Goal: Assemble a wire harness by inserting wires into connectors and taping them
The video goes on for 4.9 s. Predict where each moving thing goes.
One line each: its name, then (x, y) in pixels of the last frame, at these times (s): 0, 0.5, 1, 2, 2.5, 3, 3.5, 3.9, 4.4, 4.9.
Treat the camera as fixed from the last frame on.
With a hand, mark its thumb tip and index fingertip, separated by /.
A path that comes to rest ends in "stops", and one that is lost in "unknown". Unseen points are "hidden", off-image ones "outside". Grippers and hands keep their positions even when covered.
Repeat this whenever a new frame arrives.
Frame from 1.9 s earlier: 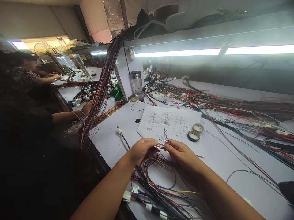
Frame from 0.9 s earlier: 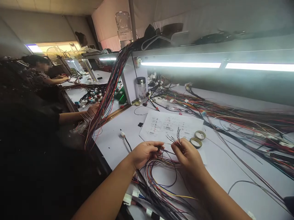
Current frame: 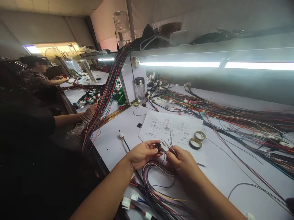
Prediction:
small black connector: (158, 148) (158, 149) (158, 148) (161, 150) (158, 151) (157, 153) (159, 157) (158, 155) (162, 154) (158, 147)
left hand: (160, 151)/(161, 143) (161, 153)/(161, 145) (162, 153)/(161, 144) (161, 152)/(161, 148) (157, 142)/(162, 150) (156, 141)/(161, 150) (160, 148)/(165, 158) (159, 145)/(161, 154) (162, 149)/(163, 152) (159, 147)/(159, 138)
right hand: (167, 153)/(169, 159) (165, 154)/(168, 161) (164, 153)/(166, 159) (167, 148)/(168, 158) (166, 151)/(168, 160) (166, 155)/(171, 164) (168, 170)/(178, 174) (162, 167)/(170, 171) (168, 148)/(169, 154) (169, 150)/(174, 155)

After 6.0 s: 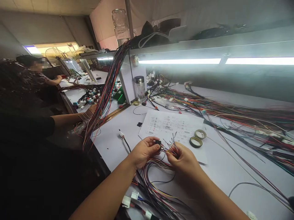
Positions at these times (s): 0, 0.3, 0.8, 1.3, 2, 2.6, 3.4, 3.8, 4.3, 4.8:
small black connector: (158, 145) (159, 147) (160, 148) (159, 147) (159, 150) (159, 146) (161, 150) stops
left hand: (160, 146)/(159, 140) (161, 148)/(159, 143) (162, 150)/(161, 144) (161, 148)/(161, 141) (160, 143)/(163, 146) (160, 148)/(161, 141) (163, 151)/(164, 145) (162, 149)/(161, 147) (157, 140)/(160, 147) (161, 144)/(161, 147)
right hand: (169, 152)/(174, 156) (168, 153)/(172, 155) (167, 155)/(170, 157) (167, 154)/(168, 157) (167, 147)/(166, 150) (171, 152)/(172, 154) (167, 154)/(172, 157) (167, 150)/(167, 152) (165, 150)/(170, 155) (166, 151)/(169, 154)

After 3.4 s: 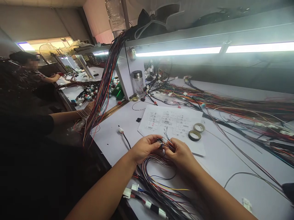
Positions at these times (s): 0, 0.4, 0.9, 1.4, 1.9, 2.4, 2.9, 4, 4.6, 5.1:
left hand: (162, 145)/(163, 139) (160, 143)/(160, 141) (155, 135)/(158, 141) (159, 138)/(159, 141) (161, 143)/(163, 144) (163, 143)/(165, 145) (164, 147)/(165, 142) (160, 142)/(158, 133) (161, 143)/(160, 136) (162, 145)/(162, 137)
right hand: (166, 148)/(171, 151) (165, 144)/(166, 146) (164, 144)/(169, 149) (165, 145)/(168, 148) (169, 140)/(166, 143) (171, 140)/(168, 139) (170, 142)/(167, 140) (169, 143)/(170, 145) (168, 143)/(172, 146) (166, 144)/(166, 148)

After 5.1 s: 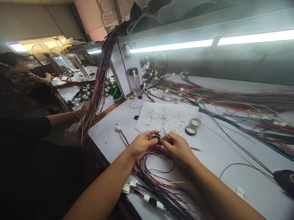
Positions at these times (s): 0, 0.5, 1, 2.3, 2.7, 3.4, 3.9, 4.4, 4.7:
left hand: (159, 140)/(159, 133) (160, 141)/(160, 135) (159, 141)/(160, 134) (159, 138)/(154, 127) (159, 139)/(154, 128) (158, 136)/(159, 142) (158, 138)/(159, 131) (158, 139)/(160, 131) (160, 141)/(162, 133)
right hand: (163, 140)/(164, 143) (165, 135)/(166, 139) (163, 139)/(164, 141) (169, 132)/(168, 138) (167, 133)/(166, 138) (163, 140)/(163, 135) (166, 134)/(169, 141) (169, 138)/(170, 143) (166, 137)/(169, 143)

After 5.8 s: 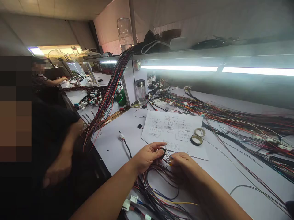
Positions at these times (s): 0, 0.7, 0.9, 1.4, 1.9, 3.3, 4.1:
left hand: (165, 152)/(166, 145) (163, 149)/(162, 149) (163, 149)/(162, 150) (161, 146)/(163, 144) (163, 150)/(164, 147) (163, 147)/(164, 148) (161, 147)/(163, 144)
right hand: (171, 161)/(178, 167) (167, 153)/(169, 152) (170, 149)/(170, 153) (171, 149)/(172, 153) (169, 150)/(175, 158) (171, 150)/(169, 153) (172, 150)/(172, 154)

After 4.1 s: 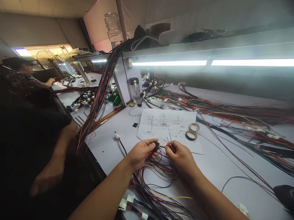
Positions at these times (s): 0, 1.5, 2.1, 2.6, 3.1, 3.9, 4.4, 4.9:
left hand: (156, 144)/(159, 141) (157, 144)/(157, 142) (157, 143)/(158, 146) (158, 145)/(157, 148) (158, 145)/(157, 148) (157, 146)/(159, 143) (160, 150)/(161, 144) (157, 144)/(157, 141)
right hand: (167, 147)/(168, 151) (165, 145)/(165, 146) (162, 150)/(163, 154) (161, 154)/(163, 157) (163, 149)/(162, 150) (166, 148)/(166, 150) (163, 149)/(164, 153) (163, 147)/(161, 147)

